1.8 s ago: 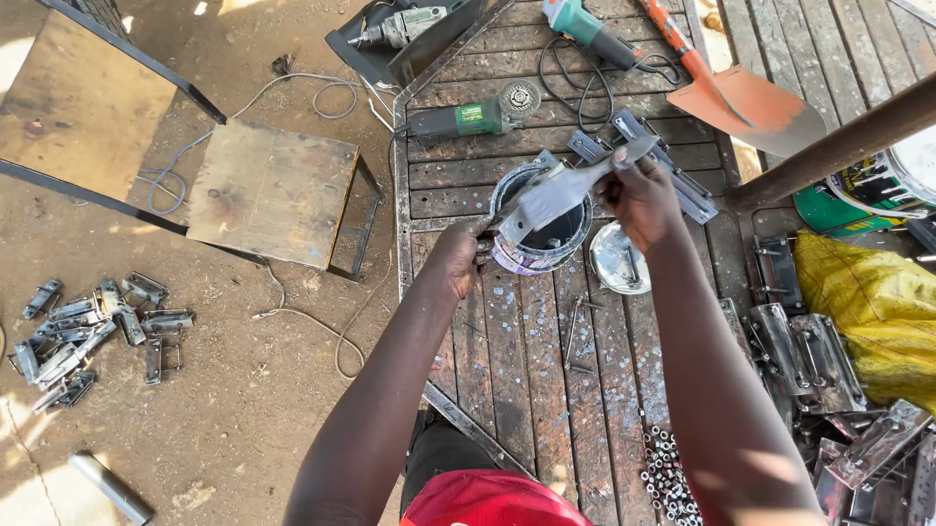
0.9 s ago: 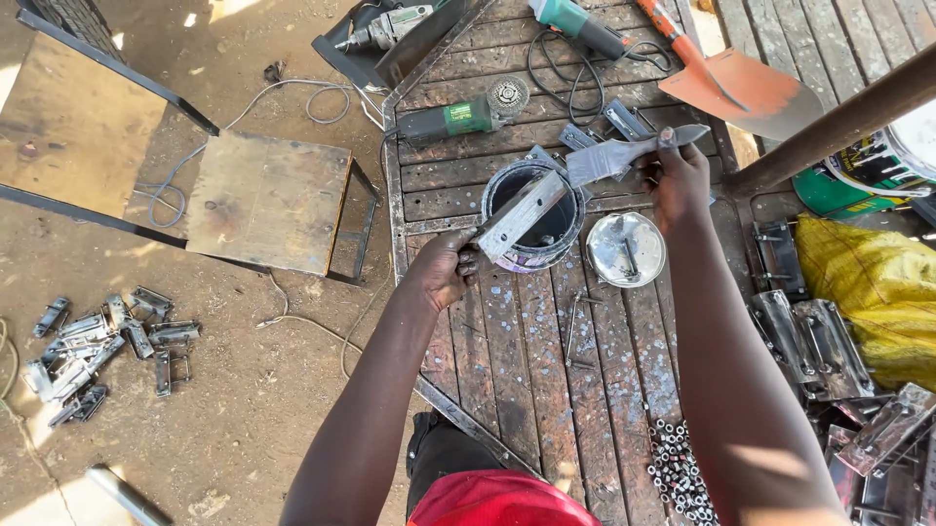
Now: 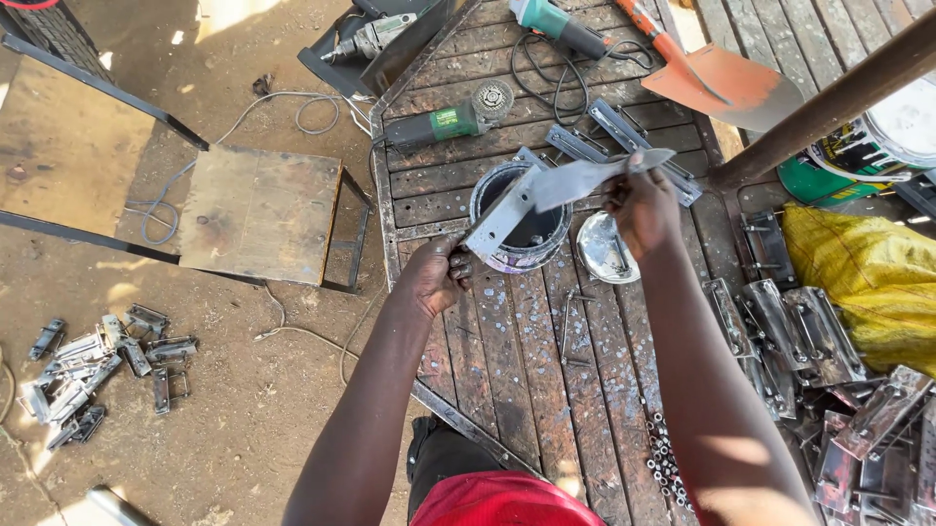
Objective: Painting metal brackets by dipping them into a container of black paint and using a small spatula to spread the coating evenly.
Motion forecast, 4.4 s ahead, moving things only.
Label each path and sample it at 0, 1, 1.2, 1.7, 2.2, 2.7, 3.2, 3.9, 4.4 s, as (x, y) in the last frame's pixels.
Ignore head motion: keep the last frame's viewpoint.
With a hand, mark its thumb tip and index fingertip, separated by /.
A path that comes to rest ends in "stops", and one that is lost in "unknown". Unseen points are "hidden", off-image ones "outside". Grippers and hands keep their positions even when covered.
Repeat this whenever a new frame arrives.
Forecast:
grey paint-coated flat brush: (597, 174) (571, 216) (547, 266) (558, 270) (580, 245) (623, 198) (608, 195) (602, 213) (633, 213)
metal angle bracket with holes: (503, 213) (499, 193) (496, 186) (508, 196) (539, 213) (522, 227) (522, 237) (512, 240) (524, 244)
left hand: (463, 237)/(459, 247) (473, 220)/(471, 230) (474, 208)/(475, 216) (487, 214)/(485, 224) (496, 241)/(494, 252) (483, 246)/(484, 251) (475, 242)/(473, 243) (467, 248)/(464, 265) (472, 251)/(474, 263)
right hand: (640, 154)/(631, 168) (587, 235)/(576, 225) (556, 285)/(546, 266) (572, 291)/(557, 271) (608, 239)/(600, 244) (663, 182)/(650, 197) (630, 179)/(627, 192) (634, 204)/(622, 216) (661, 196)/(653, 211)

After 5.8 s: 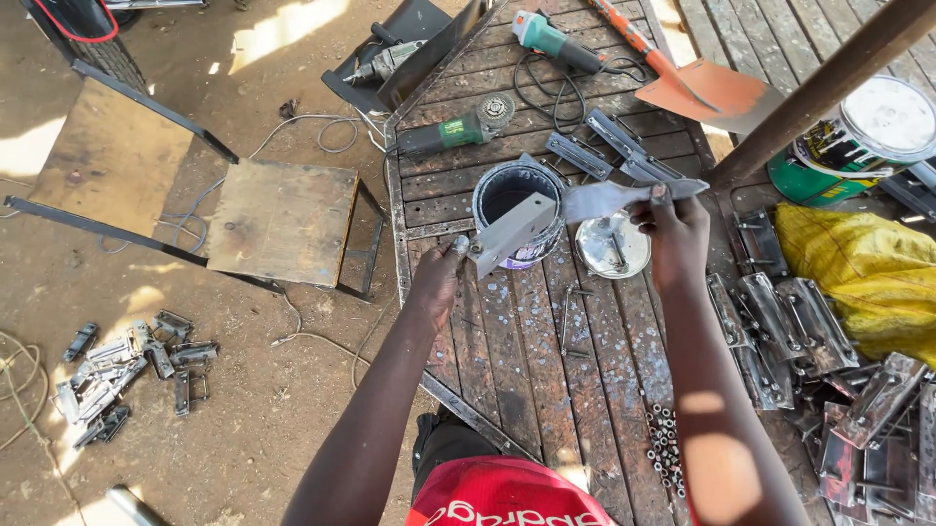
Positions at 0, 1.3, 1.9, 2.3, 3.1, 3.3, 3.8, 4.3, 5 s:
grey paint-coated flat brush: (629, 196) (675, 173) (670, 213) (595, 252) (610, 259) (570, 271) (595, 281) (602, 251) (511, 205)
metal angle bracket with holes: (515, 232) (536, 228) (536, 260) (546, 285) (530, 246) (527, 249) (539, 253) (491, 229) (453, 200)
left hand: (468, 241)/(477, 248) (490, 248)/(487, 257) (493, 260)/(496, 274) (509, 293)/(505, 294) (530, 253)/(514, 273) (528, 260)/(531, 278) (522, 263)/(527, 272) (451, 256)/(452, 259) (421, 228)/(433, 234)
right hand: (657, 188)/(649, 196) (712, 182)/(706, 180) (696, 205)/(688, 210) (577, 268)/(568, 250) (546, 271)/(549, 258) (531, 274)/(539, 271) (510, 284)/(534, 284) (599, 234)/(602, 230) (513, 207)/(507, 197)

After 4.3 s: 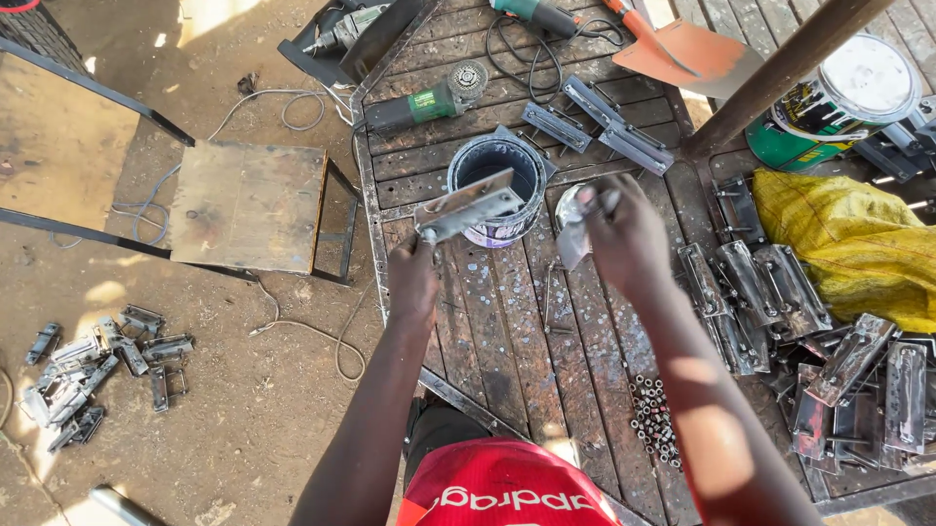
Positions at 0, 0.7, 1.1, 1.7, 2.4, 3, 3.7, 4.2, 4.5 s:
grey paint-coated flat brush: (584, 226) (488, 180) (514, 165) (535, 158) (526, 161) (584, 156) (510, 150) (500, 151) (497, 148)
metal angle bracket with holes: (468, 207) (426, 178) (434, 187) (483, 184) (486, 179) (485, 172) (491, 167) stops
left hand: (427, 238)/(428, 240) (393, 209)/(406, 215) (399, 216)/(410, 220) (445, 203)/(456, 210) (449, 191)/(460, 197) (442, 191)/(452, 196) (450, 187)/(467, 183) stops
right hand: (580, 210)/(583, 204) (489, 183)/(483, 172) (521, 163)/(524, 155) (565, 131)/(566, 143) (549, 129)/(549, 138) (609, 134)/(609, 140) (528, 153)/(530, 142) (517, 158)/(515, 142) (511, 154)/(510, 138)

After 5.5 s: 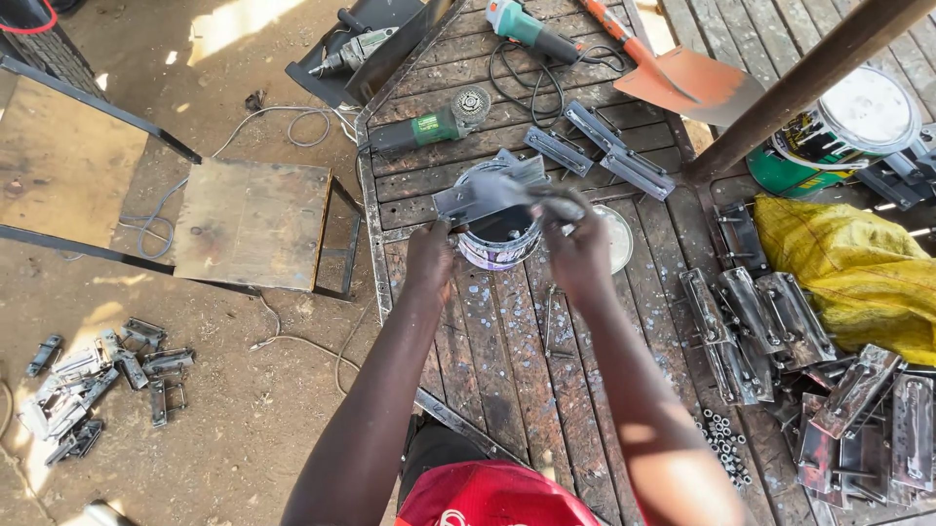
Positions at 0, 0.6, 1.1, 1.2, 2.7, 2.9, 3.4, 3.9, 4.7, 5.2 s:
grey paint-coated flat brush: (524, 196) (602, 167) (615, 173) (599, 178) (538, 180) (535, 189) (611, 190) (636, 193) (660, 210) (595, 212)
metal angle bracket with holes: (490, 194) (502, 193) (503, 197) (506, 195) (519, 203) (516, 202) (516, 197) (524, 205) (525, 210) (528, 217)
left hand: (450, 226)/(466, 232) (455, 225)/(469, 231) (460, 232)/(475, 239) (461, 231)/(476, 239) (471, 215)/(492, 225) (474, 214)/(491, 226) (472, 212)/(489, 224) (474, 214)/(490, 224) (474, 217)/(487, 224) (484, 223)/(493, 227)
right hand: (539, 215)/(531, 199) (608, 179)/(604, 172) (625, 179)/(623, 176) (614, 180)/(613, 177) (557, 183)/(557, 170) (552, 191)/(543, 195) (626, 196)/(628, 195) (685, 175)/(676, 189) (697, 196)/(690, 203) (627, 199)/(622, 211)

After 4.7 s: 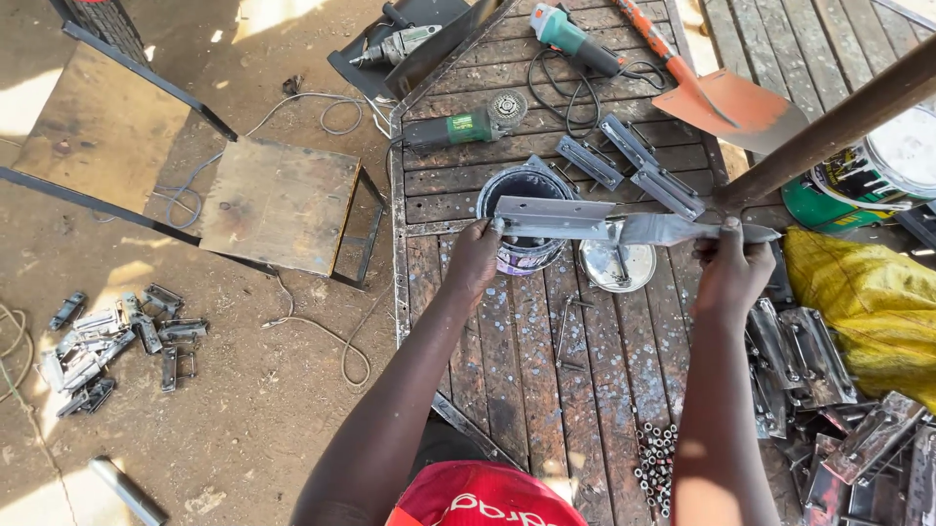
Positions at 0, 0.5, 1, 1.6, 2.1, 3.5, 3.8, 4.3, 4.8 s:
grey paint-coated flat brush: (692, 231) (626, 226) (685, 226) (655, 261) (640, 252) (548, 200) stops
metal angle bracket with holes: (553, 218) (555, 224) (549, 249) (553, 251) (552, 298) (481, 259) (482, 253) (439, 243) (455, 249)
square steel U-bolt: (562, 332) (562, 332) (562, 332) (562, 332) (562, 332) (562, 332) (562, 332) (567, 317) (583, 334)
left hand: (502, 219)/(513, 227) (511, 226)/(519, 231) (498, 241)/(505, 232) (499, 242)/(501, 247) (519, 293)/(523, 290) (432, 287)/(444, 298) (434, 281)/(446, 291) (462, 300)/(459, 303) (468, 309)/(464, 312)
right hand: (731, 221)/(722, 227) (659, 217)/(652, 228) (725, 217)/(724, 231) (689, 245)/(689, 256) (678, 228)/(668, 245) (561, 252)/(551, 213) (564, 262)/(563, 230) (547, 330)/(563, 334) (582, 336)/(585, 331)

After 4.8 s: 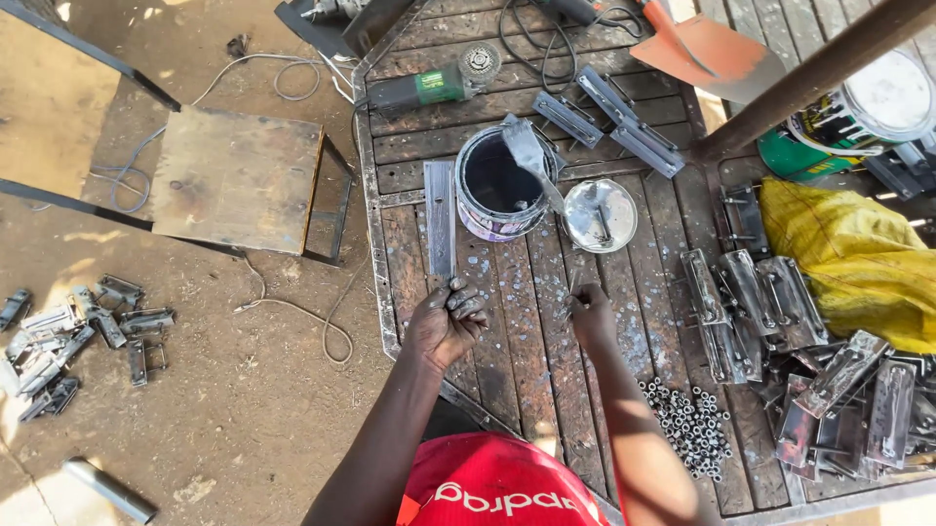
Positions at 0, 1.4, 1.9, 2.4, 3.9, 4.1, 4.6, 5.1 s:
metal angle bracket with holes: (440, 219) (490, 213) (511, 226) (524, 289) (538, 311) (541, 313) (535, 299) (506, 268)
square steel U-bolt: (573, 300) (554, 333) stops
square steel U-bolt: (603, 221) (607, 251) (596, 249) (678, 230) (572, 300) (567, 305) (535, 313) (511, 273)
left hand: (458, 281)/(453, 285) (500, 273)/(495, 281) (516, 294)/(510, 301) (466, 295)/(468, 299) (476, 296)/(471, 299) (483, 298)/(479, 304) (474, 283)/(475, 293) (465, 279)/(468, 273)
right hand: (572, 301)/(574, 296) (621, 268)/(617, 258) (613, 265)/(602, 245) (699, 247)/(678, 229) (603, 293)/(582, 282) (593, 300)/(572, 289) (588, 319)/(561, 308) (549, 323)/(568, 296)

